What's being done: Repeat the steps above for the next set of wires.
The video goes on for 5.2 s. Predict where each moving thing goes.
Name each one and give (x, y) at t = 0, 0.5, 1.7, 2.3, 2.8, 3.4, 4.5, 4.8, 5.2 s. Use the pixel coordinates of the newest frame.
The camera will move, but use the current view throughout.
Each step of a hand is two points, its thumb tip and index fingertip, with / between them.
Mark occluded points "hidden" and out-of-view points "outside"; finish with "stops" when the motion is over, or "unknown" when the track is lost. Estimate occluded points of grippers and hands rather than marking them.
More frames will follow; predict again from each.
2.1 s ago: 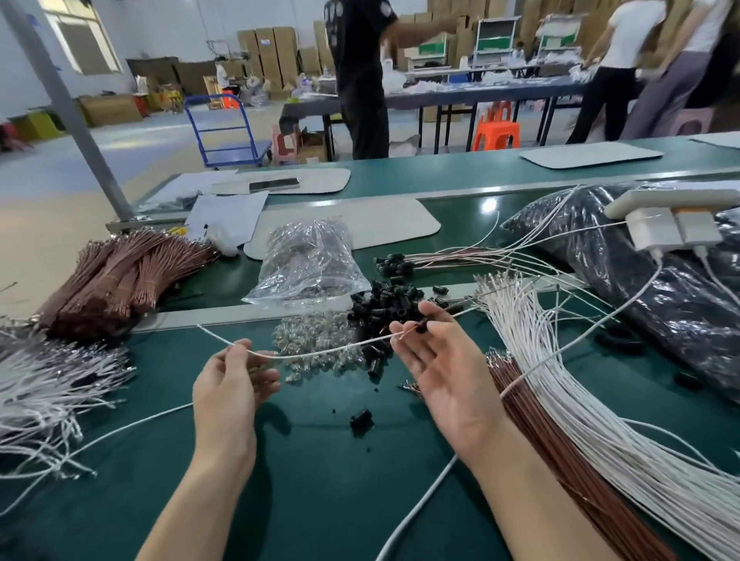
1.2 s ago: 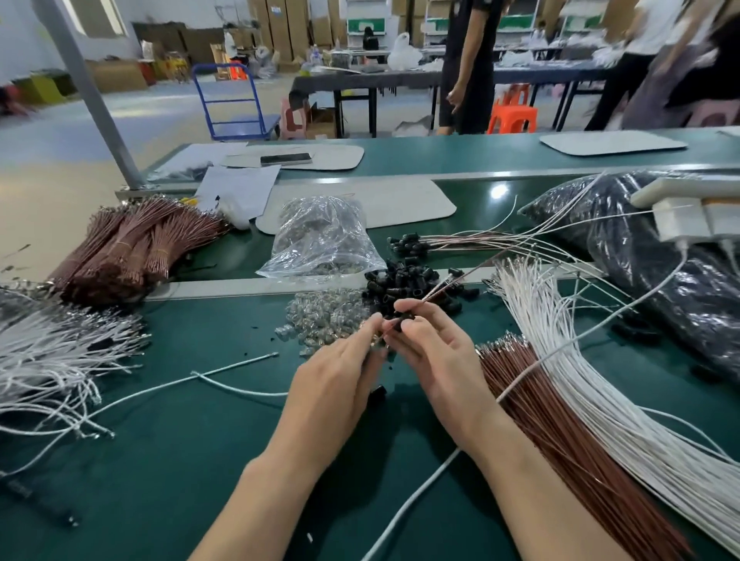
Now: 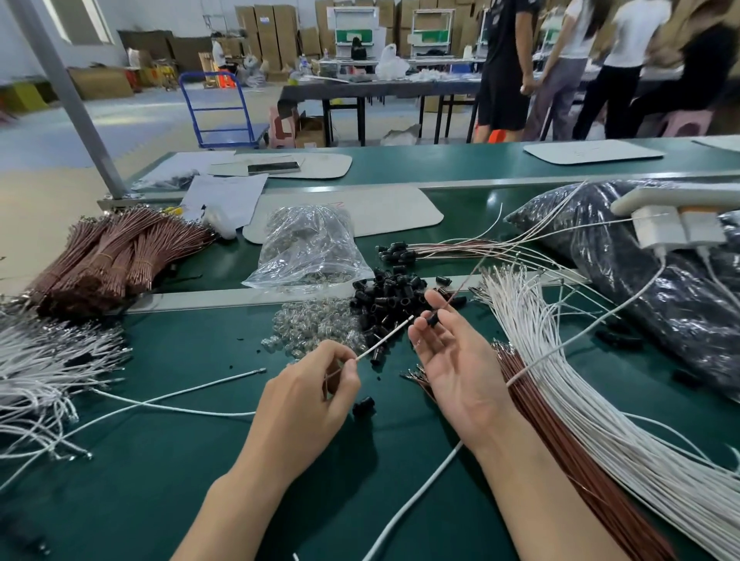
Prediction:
white wire: (250, 414) (250, 415) (353, 347) (358, 345) (371, 352) (363, 343) (407, 310) stops
brown wire: (465, 281) (464, 285) (449, 289) (424, 302) (428, 297) (438, 302) (436, 300) stops
black connector sleeve: (434, 318) (420, 313) (408, 315) (392, 325) (404, 320) (397, 324) (385, 332) (389, 328) (374, 332)
left hand: (354, 368)/(352, 374) (355, 369)/(353, 372) (345, 358)/(348, 360) (347, 358)/(349, 357) (340, 359)/(342, 358) (348, 361)/(349, 351) (336, 348)/(351, 352) (347, 363)/(355, 366) (342, 359)/(344, 371)
right hand: (434, 315)/(422, 297) (420, 317)/(414, 294) (409, 320)/(403, 296) (393, 329)/(386, 308) (403, 324)/(394, 305) (397, 330)/(388, 306) (384, 336)/(374, 312) (390, 332)/(380, 308) (372, 340)/(361, 306)

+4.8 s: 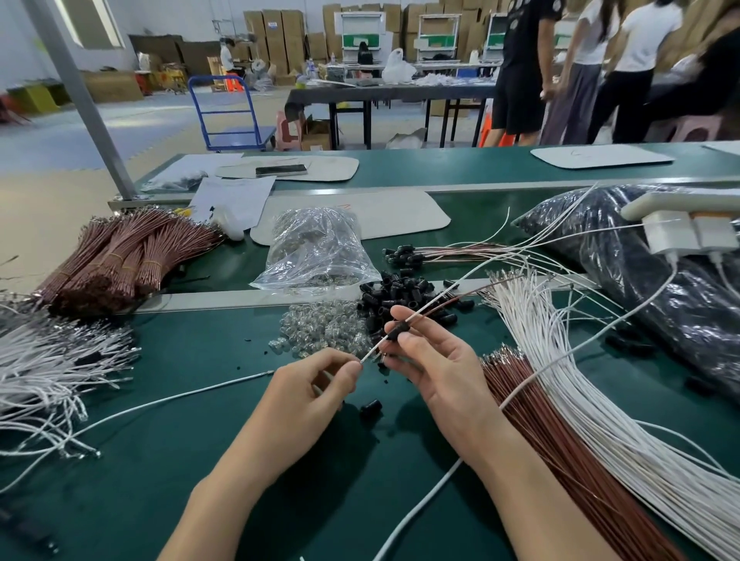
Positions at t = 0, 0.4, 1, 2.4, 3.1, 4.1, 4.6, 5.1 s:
white wire: (421, 309) (421, 312) (392, 258) (457, 327) (478, 337) (480, 324) stops
brown wire: (449, 301) (445, 298) (398, 225) (457, 330) (463, 323) (475, 316) stops
black connector sleeve: (398, 331) (383, 334) (360, 296) (401, 344) stops
left hand: (355, 366)/(363, 368) (350, 362)/(351, 373) (338, 340)/(343, 358) (365, 359)/(363, 368) (367, 360)/(383, 362) (365, 367)/(377, 378) (362, 363)/(374, 376) (368, 368)/(377, 379)
right hand: (398, 335)/(389, 310) (381, 342)/(370, 308) (362, 303)/(346, 271) (390, 334)/(379, 354) (377, 356)/(378, 343) (377, 357)/(380, 341) (376, 354)/(377, 336) (376, 355)/(379, 333)

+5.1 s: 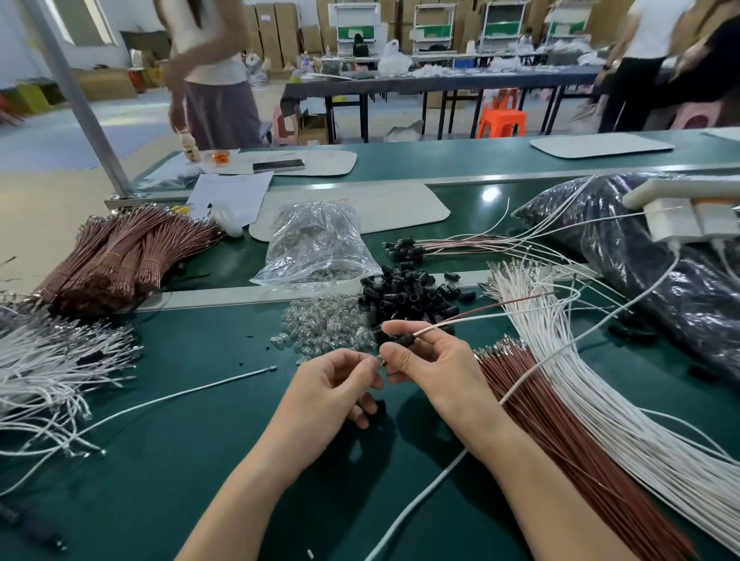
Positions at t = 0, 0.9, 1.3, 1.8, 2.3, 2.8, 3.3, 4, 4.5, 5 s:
white wire: (486, 316) (488, 319) (487, 320) (498, 314) (515, 322) (518, 324) (515, 325) (513, 329) stops
brown wire: (476, 309) (477, 310) (476, 312) (480, 311) (486, 318) (483, 320) (480, 316) (478, 325) stops
black connector sleeve: (404, 341) (405, 340) (403, 341) (418, 330) (431, 326) (426, 327) (421, 329) (423, 333) (420, 338) (416, 337)
clear plastic connector: hidden hidden hidden hidden (341, 351) (383, 345) stops
left hand: (371, 362)/(380, 373) (380, 364)/(382, 373) (373, 363)/(377, 375) (341, 349)/(343, 348) (353, 345)/(359, 346) (381, 355)/(381, 344) (380, 355)/(382, 347) (379, 362)/(384, 343) stops
right hand: (379, 348)/(381, 327) (376, 356)/(379, 330) (374, 353)/(376, 326) (391, 342)/(393, 317) (407, 335)/(406, 312) (401, 334)/(401, 313) (397, 337)/(397, 314) (396, 342)/(396, 329) (393, 345)/(391, 333) (382, 343)/(387, 331)

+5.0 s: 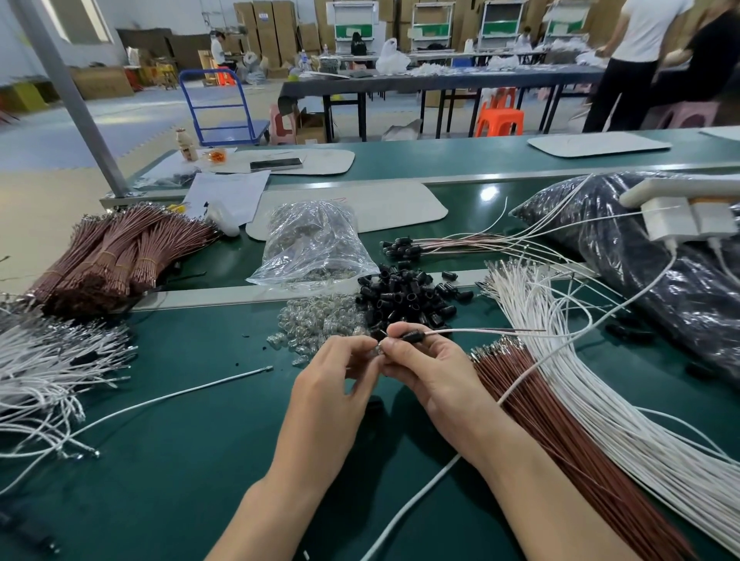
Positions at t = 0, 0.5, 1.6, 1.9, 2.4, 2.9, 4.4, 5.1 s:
white wire: (509, 333) (505, 334) (506, 345) (506, 344) (506, 343) (507, 343) (488, 315) (484, 326)
brown wire: (472, 330) (468, 330) (465, 336) (466, 334) (469, 334) (470, 333) (460, 325) (456, 319)
black connector sleeve: (413, 337) (411, 338) (411, 341) (412, 340) (408, 342) (410, 342) (398, 332) (385, 348)
right hand: (379, 343)/(383, 331) (385, 344)/(384, 331) (385, 345)/(385, 333) (386, 345)/(386, 335) (382, 350)/(382, 336) (382, 348)/(386, 335) (406, 312)/(388, 338) (381, 326)/(374, 349)

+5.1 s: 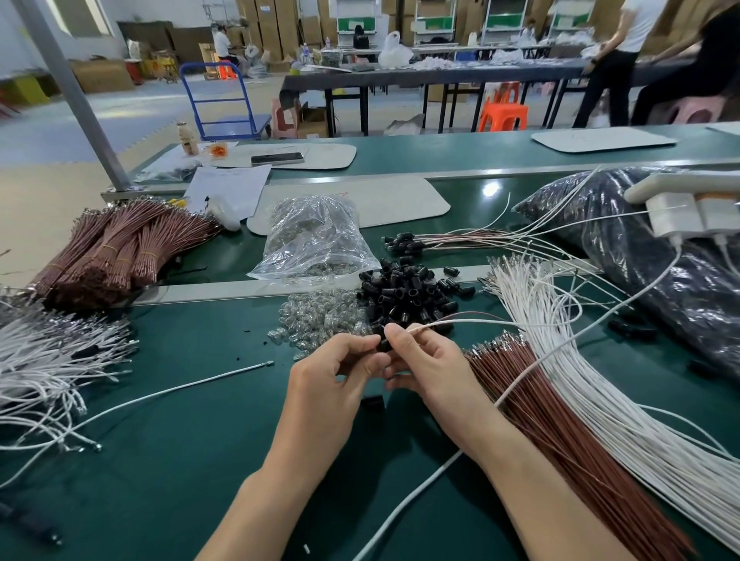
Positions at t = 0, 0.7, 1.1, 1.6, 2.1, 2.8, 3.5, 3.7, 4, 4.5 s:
white wire: (486, 322) (475, 337) (472, 334) (446, 333) (350, 317) (517, 247) (542, 189) (529, 214) stops
brown wire: (457, 315) (450, 329) (447, 326) (400, 334) (270, 304) (435, 265) (482, 220) (476, 227) (473, 233) hidden
black connector sleeve: (385, 344) (354, 342) (346, 344) (316, 337) (188, 331) (329, 293) (424, 220) (413, 232) (414, 234) hidden
left hand: (381, 359)/(381, 343) (371, 341)/(355, 354) (361, 338)/(347, 367) (332, 321)/(337, 359) (179, 335)/(196, 341) (327, 305)/(330, 289) (422, 221)/(423, 216) (413, 231)/(411, 227) (400, 224)/(399, 219) (458, 386)/(475, 360)
right hand: (382, 321)/(374, 345) (382, 337)/(378, 335) (387, 334)/(377, 335) (391, 323)/(381, 325) (414, 308)/(402, 303) (611, 218)/(591, 210) (560, 192)/(548, 194) (554, 202)/(544, 203) (552, 201)/(537, 193) (546, 240)/(534, 208)

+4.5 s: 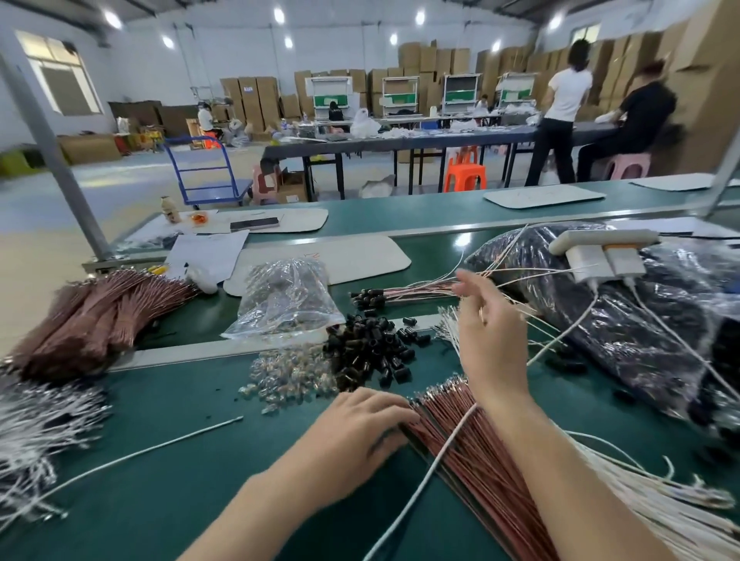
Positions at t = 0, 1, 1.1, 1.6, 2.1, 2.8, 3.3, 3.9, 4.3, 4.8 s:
brown wire: hidden (320, 377) (297, 371) (301, 392) (305, 382) (311, 384) (356, 367) (392, 360) (384, 353) (582, 338)
black connector sleeve: hidden hidden (386, 342) (392, 347) (385, 349) (371, 363) (347, 374) (351, 378) (344, 383) (487, 339)
left hand: (410, 429)/(426, 404) (259, 409)/(264, 408) (267, 405)/(267, 405) (271, 415)/(272, 418) (272, 411)/(273, 416) (279, 407)/(282, 414) (302, 406)/(304, 401) (304, 411)/(306, 407) (307, 411)/(312, 411) (357, 371)/(365, 378)
right hand: (472, 293)/(460, 268) (395, 354)/(391, 341) (392, 346)/(378, 340) (398, 345)/(386, 339) (390, 356)/(380, 340) (369, 371)/(373, 335) (346, 386)/(341, 357) (346, 387)/(341, 360) (341, 390)/(335, 364) (473, 340)/(480, 325)

